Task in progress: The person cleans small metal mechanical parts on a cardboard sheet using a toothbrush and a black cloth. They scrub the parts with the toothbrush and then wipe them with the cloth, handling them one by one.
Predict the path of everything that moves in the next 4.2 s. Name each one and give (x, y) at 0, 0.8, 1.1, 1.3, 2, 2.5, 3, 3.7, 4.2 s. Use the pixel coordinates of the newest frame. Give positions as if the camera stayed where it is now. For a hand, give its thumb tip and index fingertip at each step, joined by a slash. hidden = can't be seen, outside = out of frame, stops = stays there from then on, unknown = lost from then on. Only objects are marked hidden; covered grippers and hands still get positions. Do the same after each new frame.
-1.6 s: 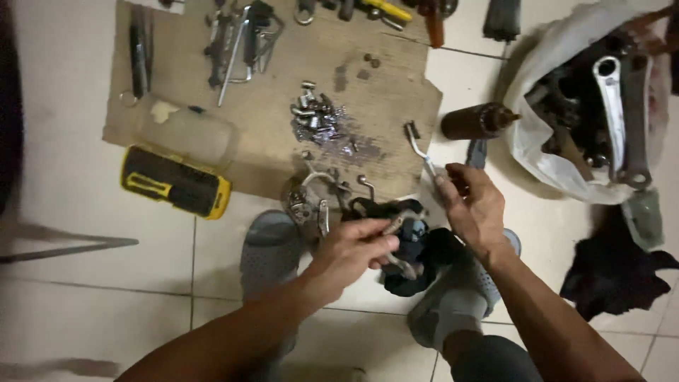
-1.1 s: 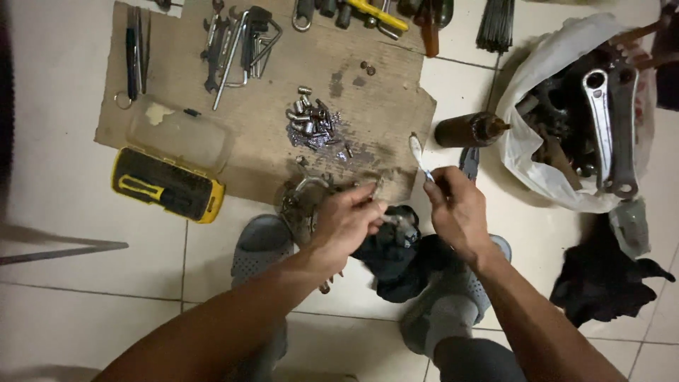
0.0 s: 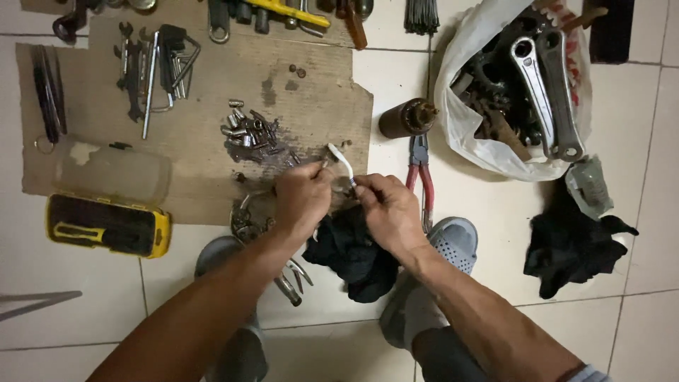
white and blue toothbrush: (350, 177) (356, 177) (355, 173) (375, 179) (366, 181) (352, 182) stops
curved metal brake arm: (325, 166) (324, 156) (322, 149) (323, 144) (321, 144) (332, 161) (293, 159) (312, 211) (324, 192)
black cloth with strap: (352, 255) (352, 255) (352, 255) (352, 255) (352, 255) (352, 255) (348, 258) (337, 225) (356, 214)
left hand: (327, 167)/(330, 163) (327, 168)/(315, 173) (324, 165)/(316, 159) (322, 156)/(315, 148) (315, 150)/(316, 146) (329, 167)/(327, 166) (286, 163)/(301, 167) (319, 194)/(332, 197) (326, 182)/(328, 217)
right hand: (360, 188)/(354, 181) (361, 186)/(357, 181) (361, 178)/(356, 174) (381, 188)/(379, 184) (361, 199)/(364, 194) (316, 221)/(333, 204) (357, 237)/(355, 225) (347, 207)/(337, 192) (373, 170)/(371, 174)

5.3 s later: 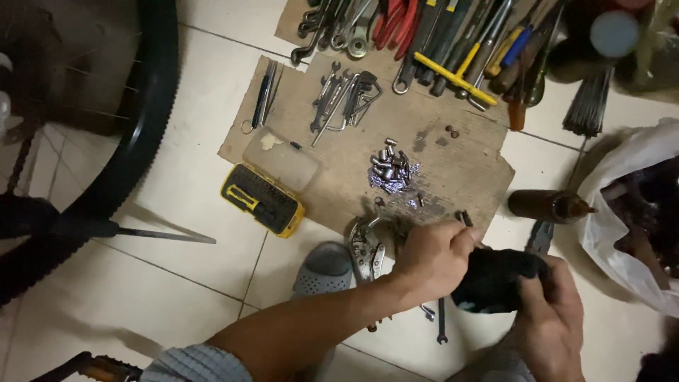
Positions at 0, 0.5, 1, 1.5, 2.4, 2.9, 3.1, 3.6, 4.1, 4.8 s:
curved metal brake arm: (477, 246) (481, 244) (460, 239) (478, 227) (481, 228) (478, 223) (467, 226) (460, 240) (462, 236) (458, 233)
black cloth with strap: (499, 280) (503, 289) (461, 295) (447, 301) stops
left hand: (478, 229)/(459, 254) (476, 230)/(456, 255) (452, 217)/(451, 239) (465, 209)/(469, 224) (472, 228)/(473, 221) (463, 221)/(463, 213) (453, 217)/(452, 213) (261, 120)/(265, 118) (256, 111)/(256, 109) (261, 110)/(255, 104)
right hand: (526, 271)/(524, 263) (540, 279)/(538, 266) (489, 333)/(483, 333) (499, 270)/(513, 245) (508, 256)/(497, 248) (502, 255)/(497, 244) (499, 261)/(490, 251) (488, 267)/(479, 264) (492, 266)/(488, 258) (487, 263)/(485, 253)

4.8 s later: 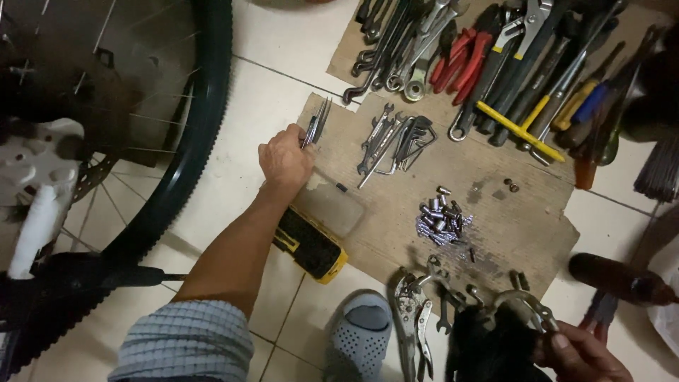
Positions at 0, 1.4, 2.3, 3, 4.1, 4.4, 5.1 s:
curved metal brake arm: (518, 297) (529, 267) (531, 260) (514, 238) (521, 240) (538, 246) (569, 256)
dark metal tweezers: (319, 124) hidden (564, 243) (556, 271) (535, 254) (556, 257) (598, 269)
left hand: (309, 146)/(303, 139) (400, 175)/(388, 163) (523, 270)/(511, 265) (504, 255)/(495, 251) (521, 249)/(511, 245) (544, 253)/(533, 249) (572, 262)/(559, 257)
right hand: (554, 339)/(550, 325) (563, 297)/(551, 288) (554, 254)/(559, 250) (559, 273)/(558, 253) (537, 264)/(535, 259) (563, 279)/(564, 273) (611, 282)/(597, 268)

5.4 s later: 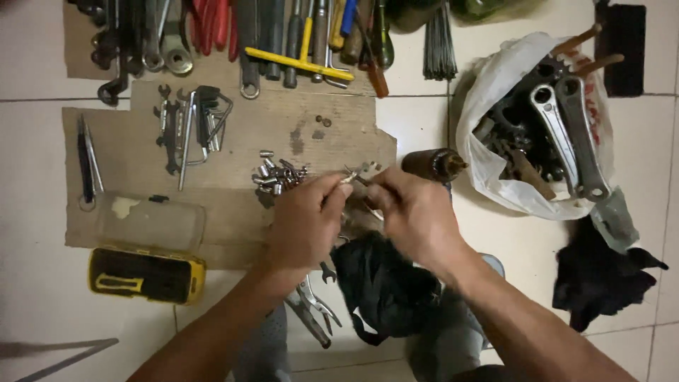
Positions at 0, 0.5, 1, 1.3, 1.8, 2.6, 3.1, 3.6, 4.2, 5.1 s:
curved metal brake arm: (349, 178) (335, 173) (340, 174) (335, 176) (334, 178) (342, 180) (341, 182) (333, 169) (331, 171) (350, 153)
dark metal tweezers: (364, 181) (353, 186) (356, 192) (355, 194) (363, 174) (364, 185) (370, 169) (368, 170) (370, 173) (404, 174)
left hand: (352, 185)/(349, 181) (332, 180)/(336, 171) (340, 181)/(339, 173) (332, 185)/(333, 175) (331, 189)/(331, 176) (340, 191)/(340, 174) (336, 194)/(336, 178) (330, 181)/(333, 170) (326, 187)/(324, 172) (297, 148)/(322, 154)
right hand: (372, 191)/(366, 189) (357, 188)/(354, 178) (353, 191)/(350, 183) (354, 188)/(352, 184) (372, 183)/(368, 181) (366, 185)/(363, 180) (376, 179)/(372, 176) (374, 179)/(374, 172) (375, 180)/(375, 178) (389, 181)/(389, 187)

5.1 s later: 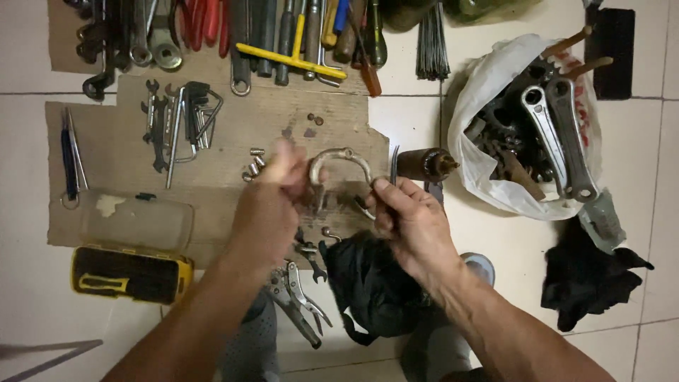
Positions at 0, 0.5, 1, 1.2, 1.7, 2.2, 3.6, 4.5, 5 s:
curved metal brake arm: (339, 154) (340, 181) (342, 168) (350, 160) (360, 170) (368, 183) (345, 176) (371, 229) (385, 244)
black cloth with strap: (373, 286) (373, 286) (373, 286) (373, 286) (373, 286) (373, 286) (373, 286) (408, 366) (403, 330)
dark metal tweezers: (394, 175) (400, 181) (377, 204) (382, 206) (395, 195) (386, 194) (377, 190) (409, 248) (409, 248)
left hand: (285, 148)/(311, 155) (312, 198)/(327, 186) (347, 182)/(357, 186) (365, 177)/(381, 167) (364, 190)/(362, 176) (369, 209)/(372, 196) (348, 198)/(342, 183) (362, 266)/(366, 229) (402, 311)/(403, 273)
right hand: (379, 182)/(379, 188) (381, 189)/(378, 195) (355, 222)/(358, 220) (358, 222)/(358, 221) (401, 204)/(403, 186) (411, 199)/(399, 203) (390, 207)/(385, 186) (443, 326)/(436, 316) (417, 253)/(420, 247)

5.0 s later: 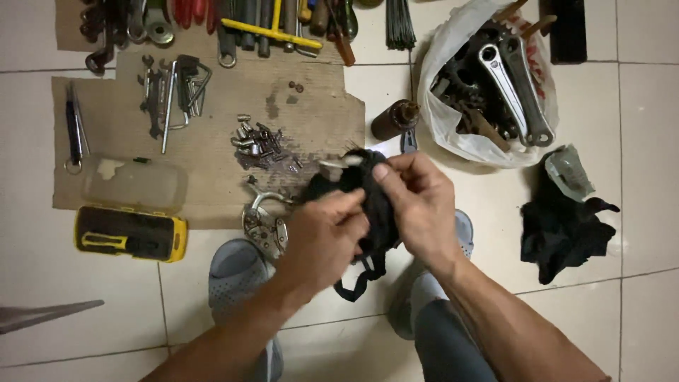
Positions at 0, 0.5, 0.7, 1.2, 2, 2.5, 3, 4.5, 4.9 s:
curved metal brake arm: (352, 162) (353, 163) (368, 167) (364, 143) (351, 193) (348, 190) (351, 176) (354, 171) (348, 156)
black cloth with strap: (361, 207) (366, 193) (384, 199) (373, 184) (369, 220) (364, 220) (366, 198) (366, 200) (366, 218)
left hand: (370, 219)/(371, 190) (374, 215)/(372, 187) (364, 199)/(364, 169) (372, 193)/(375, 166) (341, 194)/(357, 223) (337, 187)/(358, 215) (327, 180)/(350, 204) (329, 175)/(353, 199) (308, 163)/(333, 185)
right hand: (380, 167)/(383, 165) (384, 162)/(390, 159) (407, 169)/(403, 168) (381, 160)/(376, 156) (366, 174)/(376, 199) (352, 174)/(350, 184) (379, 185)/(377, 175) (374, 194)/(378, 176) (406, 188)/(387, 190)

